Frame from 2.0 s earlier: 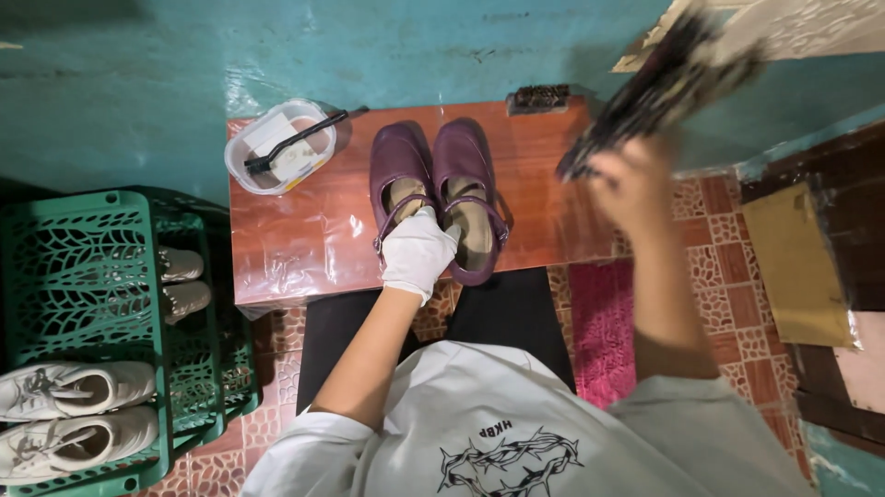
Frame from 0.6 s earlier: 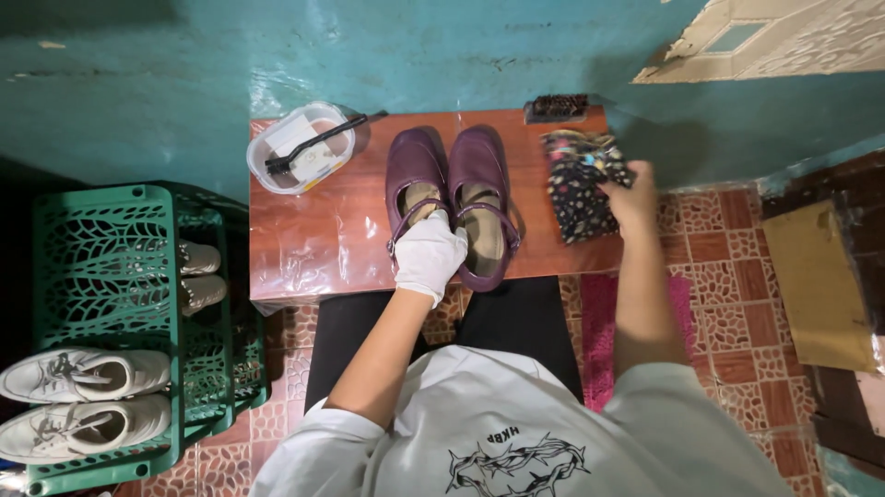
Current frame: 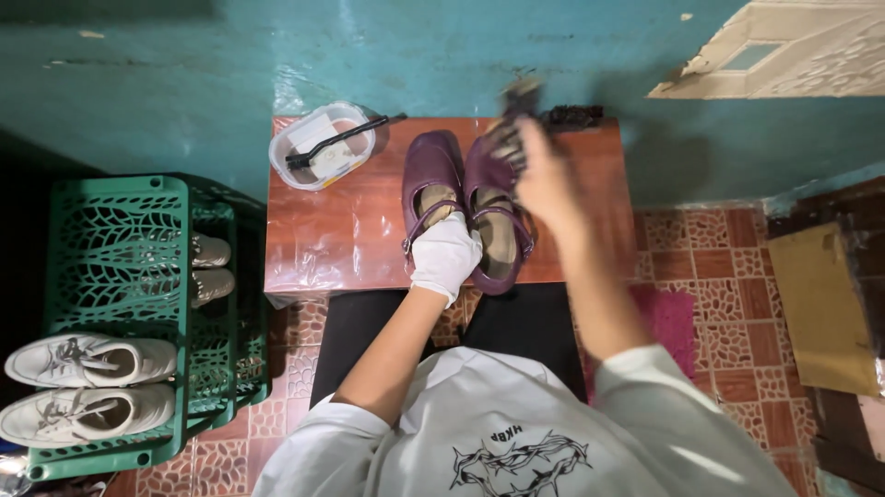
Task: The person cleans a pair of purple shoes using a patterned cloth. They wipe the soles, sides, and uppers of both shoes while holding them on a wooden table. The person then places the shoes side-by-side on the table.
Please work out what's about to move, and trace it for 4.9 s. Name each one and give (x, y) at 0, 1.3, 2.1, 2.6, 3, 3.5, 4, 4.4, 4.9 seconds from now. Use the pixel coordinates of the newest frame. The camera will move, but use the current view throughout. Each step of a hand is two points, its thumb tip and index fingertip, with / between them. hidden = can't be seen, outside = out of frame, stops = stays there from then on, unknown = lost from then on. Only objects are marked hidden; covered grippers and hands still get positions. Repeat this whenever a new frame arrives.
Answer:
purple strap shoe: (433, 196) (437, 196) (437, 155) (441, 193) (430, 211) (435, 192) stops
purple strap shoe: (495, 214) (493, 217) (493, 201) (490, 221) (488, 237) (490, 216) (502, 228) (497, 235) (505, 212)
black floral patterned cloth: (514, 124) (510, 90) (412, 191) (431, 108) (430, 169) (486, 128) (488, 177) (510, 171) (565, 142)
right hand: (533, 181)/(521, 132) (527, 167)/(499, 123) (417, 215)/(414, 218) (484, 118)/(423, 106) (469, 191)/(435, 190) (517, 159)/(490, 143) (521, 178)/(488, 178) (500, 199)/(469, 206) (575, 193)/(563, 152)

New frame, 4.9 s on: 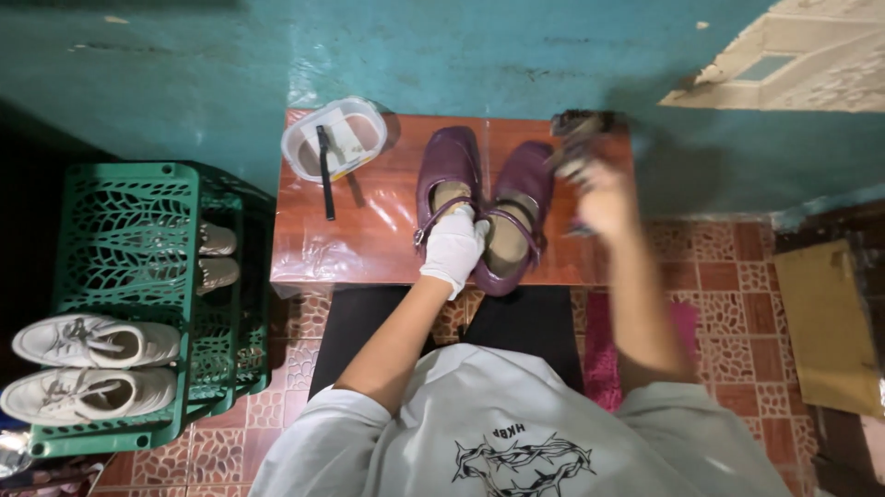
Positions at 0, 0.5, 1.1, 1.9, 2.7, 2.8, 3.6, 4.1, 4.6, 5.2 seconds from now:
purple strap shoe: (449, 191) (443, 185) (439, 194) (415, 195) (414, 202) (419, 201) (427, 204) (449, 202) (449, 195) (453, 229)
purple strap shoe: (516, 215) (512, 206) (494, 220) (443, 257) (443, 257) (443, 257) (443, 257) (501, 238) (518, 220) (515, 215)
black floral patterned cloth: (578, 149) (578, 272) (580, 245) (478, 205) (509, 191) (550, 152) (568, 164) (559, 229) (549, 260) (583, 256)
left hand: (485, 221)/(473, 217) (485, 217)/(473, 217) (487, 226)/(473, 220) (449, 217)/(431, 195) (428, 222)/(417, 208) (441, 233)/(430, 219) (456, 248)/(451, 225) (490, 240)/(475, 213) (496, 227)/(480, 216) (432, 263)/(415, 236)
right hand: (586, 200)/(575, 158) (579, 268)/(580, 251) (587, 242)/(598, 224) (453, 226)/(442, 203) (535, 188)/(538, 167) (580, 155)/(583, 125) (597, 171)/(590, 152) (572, 228)/(571, 195) (564, 272)/(577, 229) (617, 263)/(630, 218)

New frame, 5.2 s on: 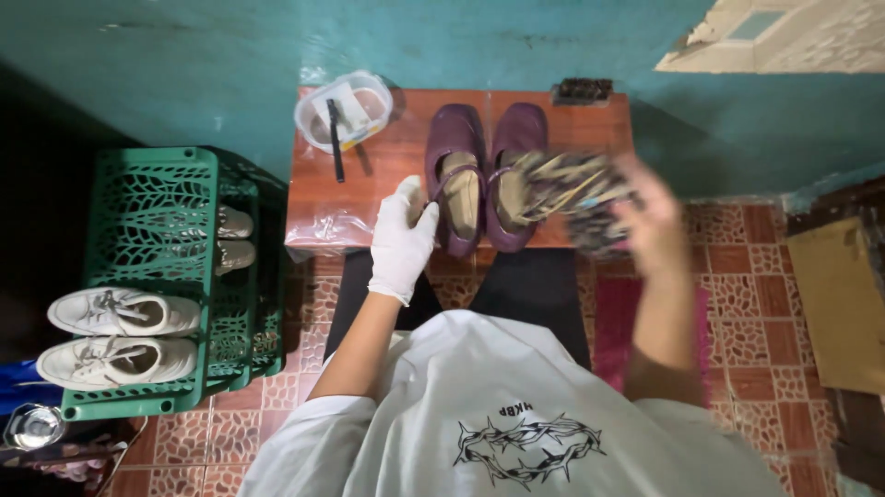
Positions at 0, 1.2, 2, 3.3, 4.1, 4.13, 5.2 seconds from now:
purple strap shoe: (456, 175) (462, 165) (460, 154) (454, 170) stops
black floral patterned cloth: (581, 197) (595, 161) (588, 155) (604, 167) (601, 138) (601, 134) (597, 187)
left hand: (437, 207)/(420, 185) (476, 206)/(443, 152) (486, 205)/(458, 150) (460, 204)/(423, 174) (529, 254)/(521, 222) (527, 252)/(520, 224) (519, 242)/(516, 223)
right hand: (613, 200)/(625, 156) (625, 141)/(636, 128) (617, 172)/(639, 174) (569, 189)/(583, 159) (604, 160)/(608, 147) (602, 155)/(607, 141) (606, 174)/(617, 159)

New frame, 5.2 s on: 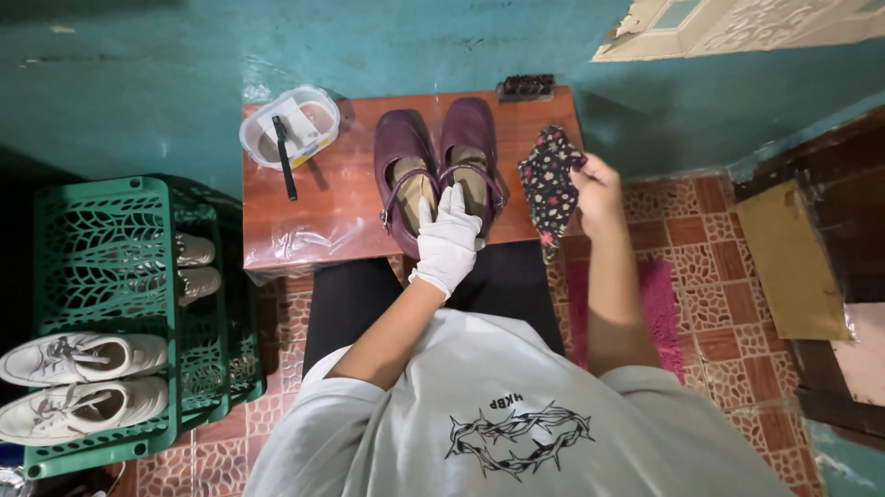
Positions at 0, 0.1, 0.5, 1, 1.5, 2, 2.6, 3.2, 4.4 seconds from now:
purple strap shoe: (470, 166) (472, 166) (469, 162) (463, 158) (464, 146) (473, 164) (472, 162) (472, 161) (468, 156)
black floral patterned cloth: (550, 182) (541, 195) (513, 183) (504, 185) (497, 163) (459, 135) (464, 137) (500, 143) (552, 186)
left hand: (480, 244)/(476, 225) (482, 242)/(478, 224) (483, 241)/(478, 225) (482, 237)/(476, 221) (483, 234)/(478, 218) (484, 235)/(481, 218) (476, 222)/(476, 195) (480, 227)/(479, 206) (483, 232)/(475, 222)
right hand: (557, 169)/(566, 153) (535, 182)/(545, 162) (511, 180)/(523, 164) (493, 184)/(499, 167) (481, 179)/(475, 153) (465, 161)/(451, 140) (449, 166)/(434, 155) (505, 164)/(506, 137) (557, 173)/(570, 158)

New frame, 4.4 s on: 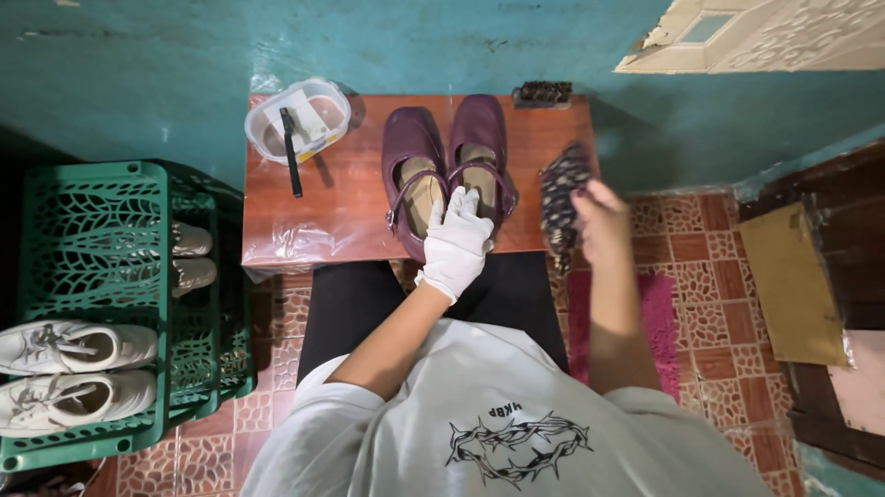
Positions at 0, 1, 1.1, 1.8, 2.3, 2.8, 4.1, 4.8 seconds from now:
purple strap shoe: (415, 178) (416, 177) (416, 179) (401, 180) (414, 184) (412, 187) (422, 186) (428, 155)
purple strap shoe: (478, 164) (475, 164) (473, 164) (478, 173) (478, 173) (474, 174) (486, 175) (497, 143)
black floral patterned cloth: (563, 200) (510, 183) (504, 183) (561, 175) (572, 172) stops
left hand: (490, 242)/(482, 231) (493, 245)/(490, 235) (493, 245)/(489, 234) (474, 234)/(447, 183) (429, 216)/(403, 210) (404, 213)/(392, 202) (441, 228)/(406, 216) (436, 234)/(420, 191)
right hand: (569, 187)/(582, 172) (501, 210)/(508, 178) (497, 212)/(507, 181) (558, 191)/(557, 179) (522, 165)/(547, 145) (496, 205)/(519, 188) (486, 223)/(509, 200) (487, 229)/(514, 181)

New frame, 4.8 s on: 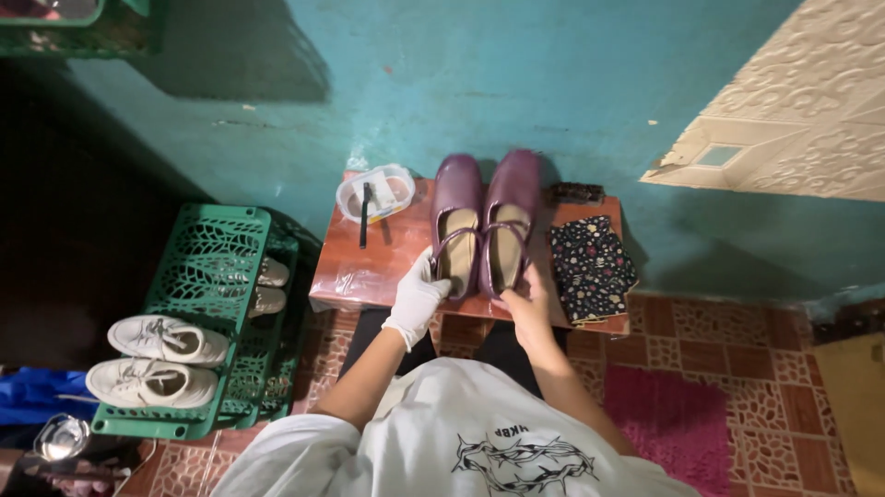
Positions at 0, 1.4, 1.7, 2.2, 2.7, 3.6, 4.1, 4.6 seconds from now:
purple strap shoe: (456, 225) (115, 266) (117, 267) (115, 270) (134, 269) (142, 265) (259, 219) (417, 243)
purple strap shoe: (509, 222) (169, 219) (171, 223) (168, 227) (178, 229) (182, 223) (320, 188) (464, 244)
left hand: (454, 286)/(447, 252) (165, 315)/(112, 301) (169, 307)/(121, 298) (165, 304)/(118, 297) (183, 296)/(142, 293) (193, 297)/(156, 289) (276, 272)/(251, 246) (400, 285)/(401, 262)
right hand: (497, 290)/(527, 255) (236, 281)/(231, 232) (243, 276)/(239, 232) (235, 277)/(233, 237) (245, 269)/(241, 236) (241, 271)/(240, 225) (367, 266)/(369, 217) (470, 299)/(485, 278)

